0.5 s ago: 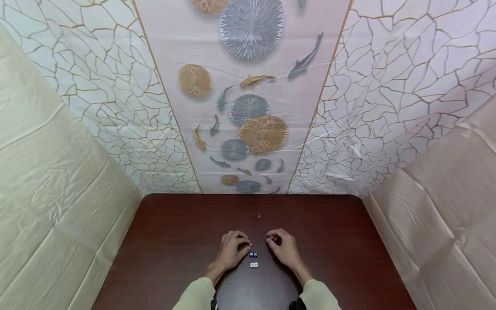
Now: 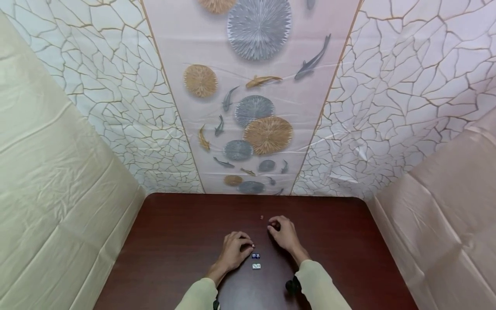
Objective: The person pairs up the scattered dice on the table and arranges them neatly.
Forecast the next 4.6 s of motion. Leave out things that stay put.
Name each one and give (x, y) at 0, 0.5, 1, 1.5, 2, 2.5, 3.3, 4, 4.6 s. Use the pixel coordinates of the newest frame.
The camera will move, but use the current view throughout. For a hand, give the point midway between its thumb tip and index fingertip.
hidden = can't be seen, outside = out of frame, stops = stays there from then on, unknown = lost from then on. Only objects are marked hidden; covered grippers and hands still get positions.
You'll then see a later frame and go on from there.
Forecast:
small red die: (262, 217) (262, 217) (262, 217) (262, 217) (264, 219) (263, 230) (258, 245) stops
right hand: (273, 223) (269, 218) (268, 217) (266, 217) (267, 219) (267, 230) (263, 244) stops

